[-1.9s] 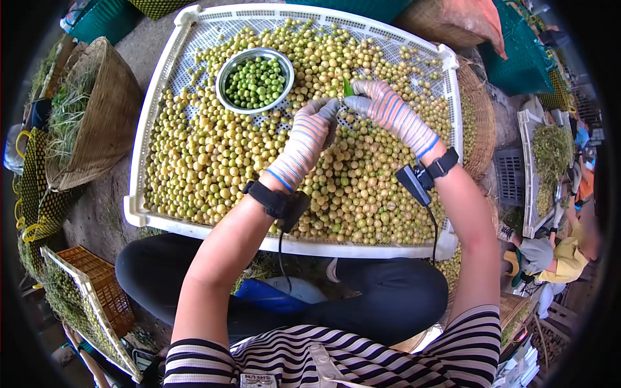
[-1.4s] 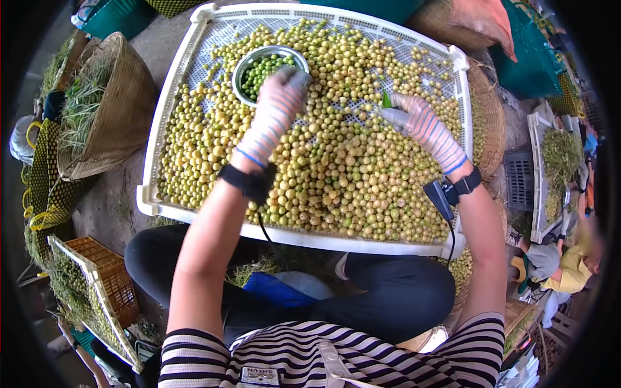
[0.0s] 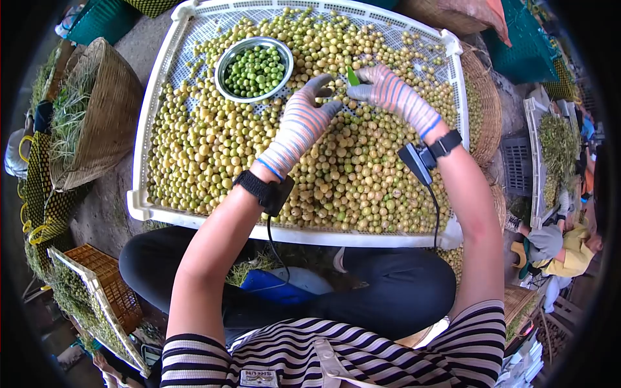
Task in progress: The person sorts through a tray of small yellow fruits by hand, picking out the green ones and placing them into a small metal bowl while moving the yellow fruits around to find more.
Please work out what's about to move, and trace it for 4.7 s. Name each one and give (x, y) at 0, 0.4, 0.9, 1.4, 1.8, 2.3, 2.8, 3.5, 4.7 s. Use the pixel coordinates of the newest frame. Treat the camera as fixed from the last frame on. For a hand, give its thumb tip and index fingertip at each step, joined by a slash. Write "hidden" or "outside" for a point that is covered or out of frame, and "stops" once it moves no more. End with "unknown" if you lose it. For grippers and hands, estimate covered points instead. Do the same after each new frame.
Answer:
pointed green leaf: (353, 78) (358, 168) hidden hidden hidden hidden hidden hidden hidden
left hand: (340, 104)/(331, 84) (313, 101)/(314, 99) (319, 107)/(323, 83) (321, 103)/(317, 93) (338, 97)/(332, 94) (326, 96)/(342, 98) (329, 100)/(339, 112) (362, 90)/(373, 98) (373, 101)/(380, 111)
right hand: (346, 92)/(346, 89) (351, 189)/(349, 186) (349, 224)/(343, 212) (370, 90)/(376, 87) (373, 98)/(374, 92) (382, 116)/(384, 112) (340, 92)/(337, 83) (400, 68)/(398, 63) (416, 70)/(420, 67)

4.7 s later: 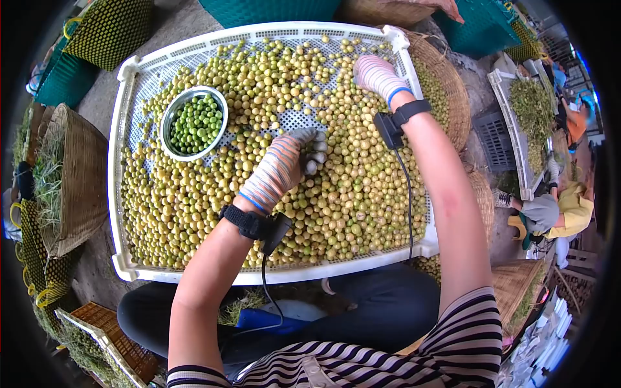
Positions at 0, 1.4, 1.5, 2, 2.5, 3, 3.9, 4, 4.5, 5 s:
left hand: (311, 129)/(321, 138) (294, 137)/(304, 138) (288, 143)/(299, 145) (244, 209)/(252, 211) (190, 122)/(183, 106) (313, 175)/(308, 142) (310, 148)/(302, 138) (309, 141)/(299, 131) (293, 125)/(282, 94) (340, 176)/(341, 156)
right hand: (360, 79)/(365, 74) (304, 145)/(301, 139) (298, 149)/(297, 147) (284, 244)/(279, 240) (285, 239)/(271, 227) (345, 127)/(336, 116) (315, 104)/(319, 111) (301, 121)/(303, 123) (314, 113)/(299, 103) (328, 88)/(317, 82)

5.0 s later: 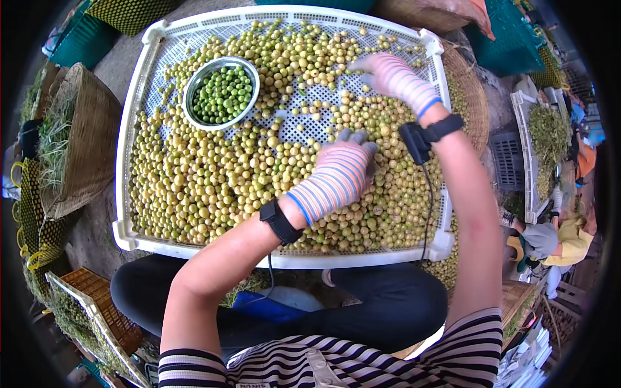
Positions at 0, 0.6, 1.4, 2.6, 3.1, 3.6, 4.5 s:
left hand: (366, 167)/(370, 148) (289, 173)/(290, 166) (245, 206)/(254, 200) (262, 222)/(268, 214) (265, 245)/(268, 237) (235, 217)/(233, 211) (262, 210)/(260, 204)
right hand: (363, 79)/(353, 72) (298, 102)/(298, 99) (238, 97)/(250, 95) (260, 114)/(268, 103) (262, 154)/(267, 153) (298, 296)/(285, 287) (315, 84)/(314, 82)

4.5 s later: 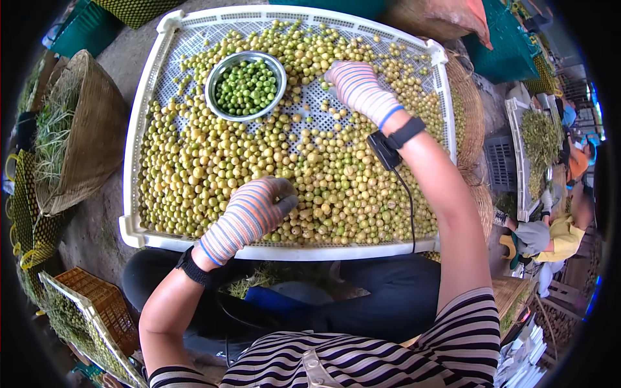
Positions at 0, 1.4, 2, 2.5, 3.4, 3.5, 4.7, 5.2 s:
small green leaf scrap: hidden hidden (353, 56) (345, 75) hidden hidden hidden hidden
left hand: (294, 201)/(289, 196) (281, 207)/(276, 201) (286, 209)/(280, 203) (289, 202)/(285, 195) (287, 180)/(282, 157) (285, 177)/(280, 156) (296, 174)/(299, 172) (281, 179)/(283, 177)
right hand: (338, 86)/(336, 84) (334, 127)/(315, 103) (349, 49)/(347, 45) (340, 68)/(346, 68) (318, 289)/(315, 278) (319, 290)/(310, 281) (306, 175)/(306, 175) (304, 263)/(324, 243)

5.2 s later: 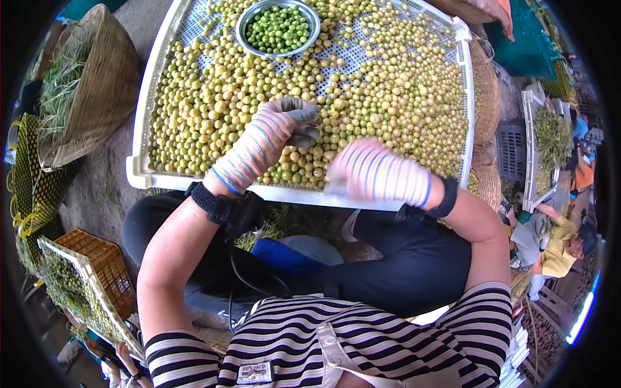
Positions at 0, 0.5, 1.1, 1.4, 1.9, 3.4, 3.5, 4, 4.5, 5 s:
left hand: (315, 110)/(314, 111) (315, 121)/(313, 111) (322, 105)/(322, 103) (325, 109)/(324, 108) (325, 98)/(328, 103) (312, 80)/(312, 78) (316, 83)/(315, 81) (303, 76)/(323, 86) (301, 85)/(319, 96) (269, 34)/(271, 28)
right hand: (329, 203)/(349, 184) (339, 205)/(335, 197) (363, 44)/(367, 42) (408, 45)/(405, 39) (380, 49)/(380, 45) (396, 28)/(390, 20) (397, 29)/(393, 22) (344, 65)/(338, 60) (331, 67)/(329, 60) (382, 49)/(371, 44)

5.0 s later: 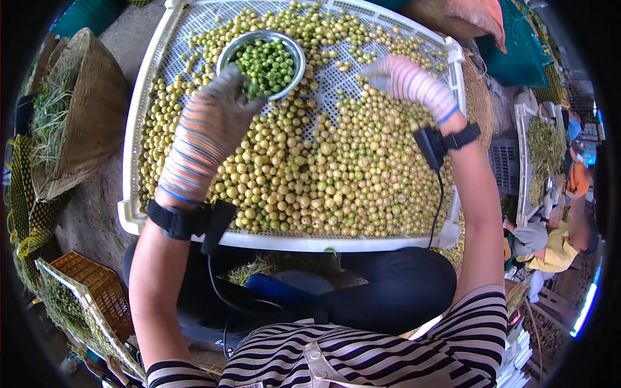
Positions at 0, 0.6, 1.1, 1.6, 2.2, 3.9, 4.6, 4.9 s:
small metal bowl of green fruits: (261, 66) (263, 66) (212, 79) (224, 74) stops
left hand: (248, 84)/(251, 74) (245, 87)/(244, 88) (195, 102)/(197, 103) (207, 111)/(210, 111) (268, 131)/(273, 130) (274, 140)/(286, 139) (278, 137)/(287, 135) (290, 138)/(292, 147)
right hand: (371, 85)/(360, 79) (374, 157)/(377, 150) (302, 118)/(301, 117) (309, 57)/(310, 53) (285, 102)/(287, 99) (307, 66)/(310, 63) (299, 79)/(299, 82) (290, 126)/(290, 130)

